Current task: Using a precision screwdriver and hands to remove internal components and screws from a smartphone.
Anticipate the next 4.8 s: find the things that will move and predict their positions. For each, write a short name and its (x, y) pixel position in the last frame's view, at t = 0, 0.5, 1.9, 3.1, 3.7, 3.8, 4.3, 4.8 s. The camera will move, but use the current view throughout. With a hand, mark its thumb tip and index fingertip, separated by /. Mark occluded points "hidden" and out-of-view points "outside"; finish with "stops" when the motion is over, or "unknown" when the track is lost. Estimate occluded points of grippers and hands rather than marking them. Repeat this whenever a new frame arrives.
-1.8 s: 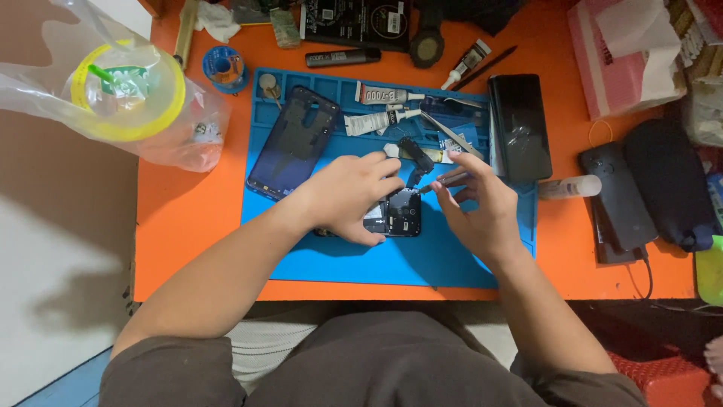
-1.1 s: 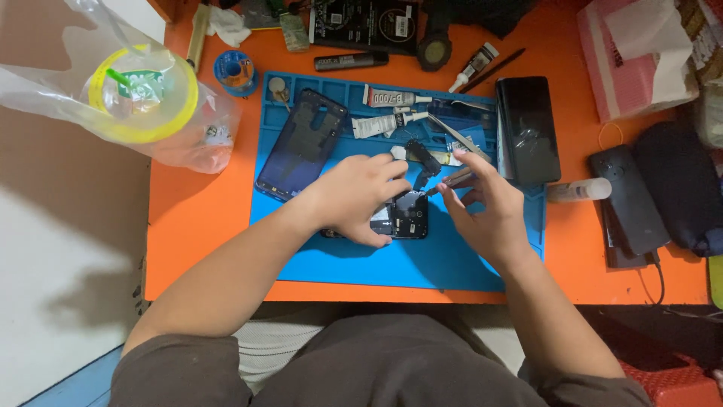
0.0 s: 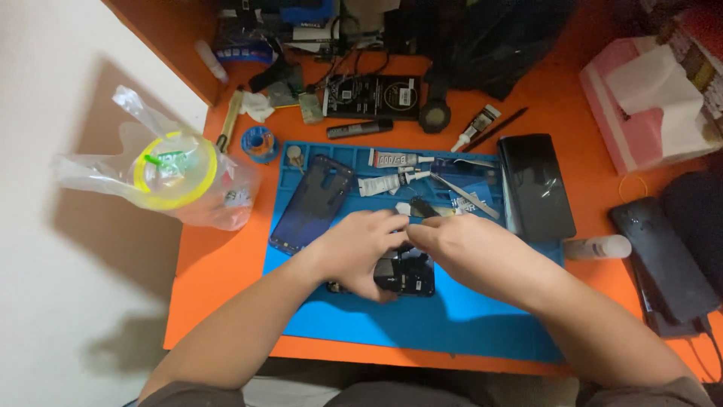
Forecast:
precision screwdriver: hidden hidden (447, 243) (450, 238) (448, 232) (450, 237) (445, 236) (440, 260)
left hand: (390, 296)/(393, 250) (392, 300)/(408, 246) (396, 304)/(410, 244) (407, 279)/(408, 243) (395, 307)/(408, 243) stops
right hand: (428, 249)/(419, 246) (443, 246)/(445, 235) (454, 252)/(437, 236) (470, 227)/(457, 237) (457, 235)/(448, 231) (459, 237)/(450, 232) (453, 240)/(445, 232) (461, 254)/(469, 267)

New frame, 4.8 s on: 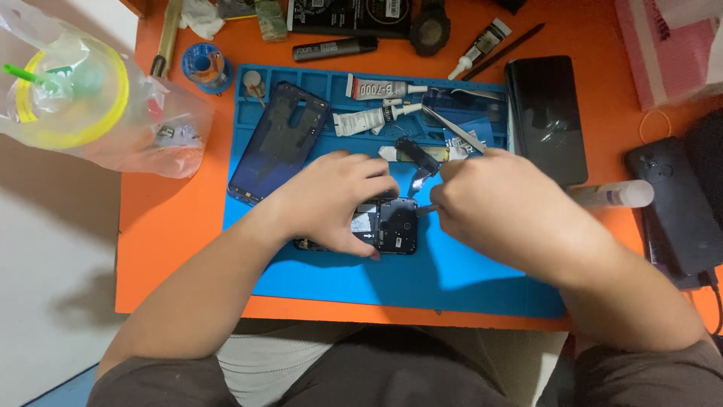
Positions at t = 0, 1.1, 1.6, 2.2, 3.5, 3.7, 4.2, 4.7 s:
precision screwdriver: (430, 209) hidden hidden (428, 214) (435, 189) (436, 184) (428, 180) (432, 214)
left hand: (376, 261)/(393, 196) (379, 258)/(385, 201) (377, 261)/(390, 197) (377, 262)/(394, 194) (398, 229)/(388, 198) (399, 202)/(379, 199) (398, 198)/(373, 192) (382, 258)/(389, 195)
right hand: (455, 202)/(463, 217) (444, 208)/(386, 196) (455, 208)/(439, 221) (431, 232)/(416, 189) (445, 190)/(435, 189) (448, 185)/(440, 184) (433, 178)/(428, 178) (421, 224)/(448, 208)

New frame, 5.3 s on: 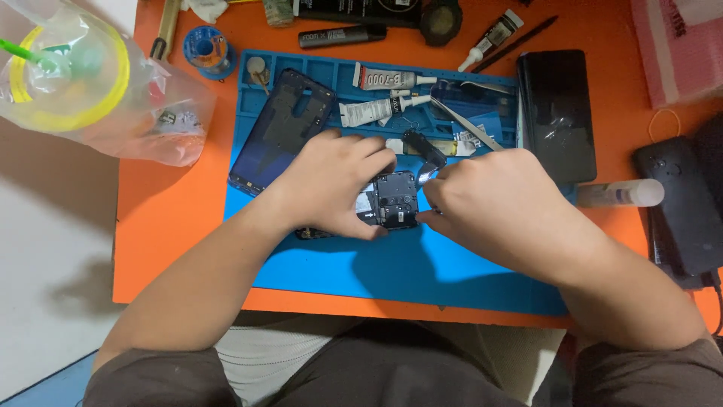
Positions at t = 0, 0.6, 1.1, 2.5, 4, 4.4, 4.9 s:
precision screwdriver: (433, 213) hidden hidden (424, 222) (458, 194) (481, 180) (477, 182)
left hand: (384, 234)/(384, 170) (383, 233)/(386, 168) (382, 232)/(385, 168) (385, 233)/(386, 168) (387, 235)/(397, 169) (414, 210)/(403, 217) (415, 208)/(405, 210)
right hand: (429, 214)/(466, 213) (448, 212)/(439, 222) (458, 220)/(437, 229) (438, 228)/(427, 213) (463, 201)/(444, 203) (482, 186)/(469, 183) (483, 188)/(470, 186)

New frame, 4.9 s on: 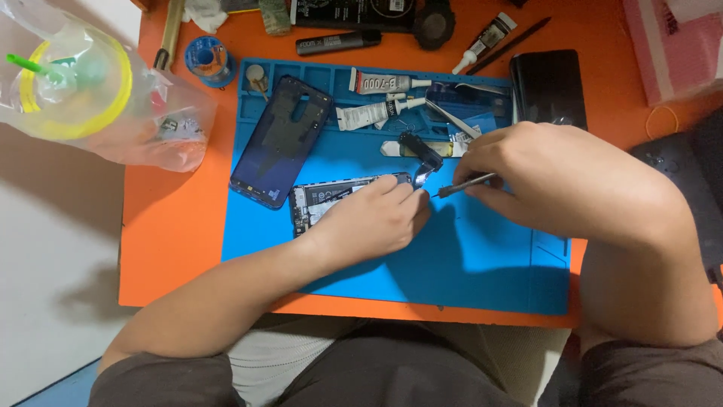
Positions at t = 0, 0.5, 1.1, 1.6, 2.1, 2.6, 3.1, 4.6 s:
precision screwdriver: (471, 183) (467, 185) (434, 218) (452, 203) (456, 200) (446, 201) (429, 206) hidden
left hand: (412, 210)/(402, 213) (413, 214)/(400, 209) (399, 235)/(406, 200) (386, 242)/(394, 224) (411, 237)/(397, 231) (417, 237)/(413, 188) (395, 239)/(415, 170) (397, 237)/(415, 171)
right hand: (476, 189)/(465, 187) (465, 191)/(463, 188) (440, 209)/(474, 224) (450, 203)/(478, 215) (451, 200)/(477, 208) (437, 202)/(463, 198) (427, 199)/(460, 212) (439, 209)/(437, 221)

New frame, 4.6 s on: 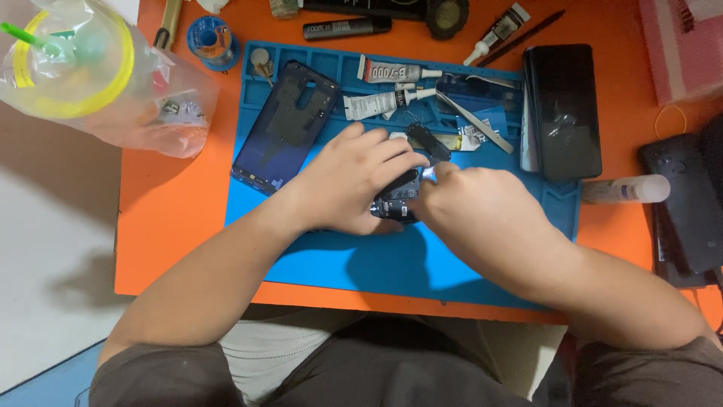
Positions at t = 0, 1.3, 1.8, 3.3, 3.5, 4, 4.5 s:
precision screwdriver: hidden (452, 194) (448, 189) (424, 180) (424, 174) (426, 159) (413, 170)
left hand: (402, 230)/(422, 163) (403, 233)/(422, 163) (409, 226)/(405, 189) (399, 232)/(419, 145) (401, 230)/(415, 143) (406, 202)/(403, 155) (385, 191)/(396, 148)
right hand: (445, 203)/(443, 215) (460, 188)/(449, 193) (459, 185)/(456, 193) (422, 180)/(441, 179) (417, 180)/(431, 186) (405, 175)/(407, 140) (410, 193)/(406, 161)

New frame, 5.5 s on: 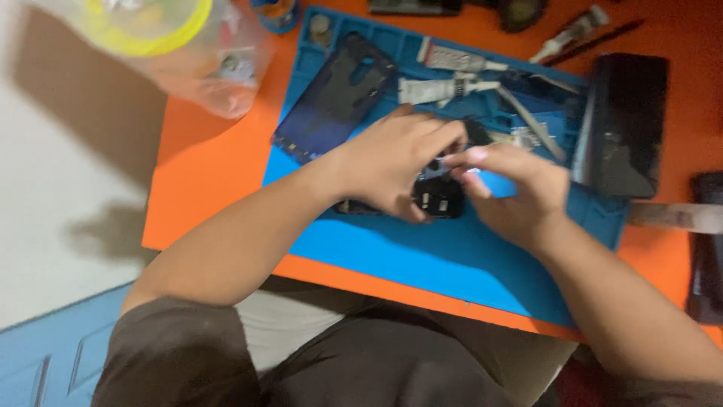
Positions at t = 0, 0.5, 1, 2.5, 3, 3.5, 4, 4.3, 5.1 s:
precision screwdriver: (454, 165) (454, 181) (473, 168) (478, 163) (498, 135) (522, 123) (526, 119) (521, 120) (530, 119)
left hand: (428, 215)/(446, 157) (424, 219)/(461, 149) (435, 219)/(460, 159) (437, 208)/(460, 157) (441, 196)/(459, 156) (443, 175)/(445, 175) (438, 170)/(441, 167) (437, 171)/(443, 167) (443, 165)/(435, 174)
right hand: (461, 175)/(470, 156) (453, 192)/(448, 186) (467, 173)/(468, 156) (467, 166)/(472, 143) (480, 147)/(531, 89) (502, 128)/(573, 69) (504, 124)/(578, 65) (501, 124)/(574, 66) (510, 119)/(570, 72)

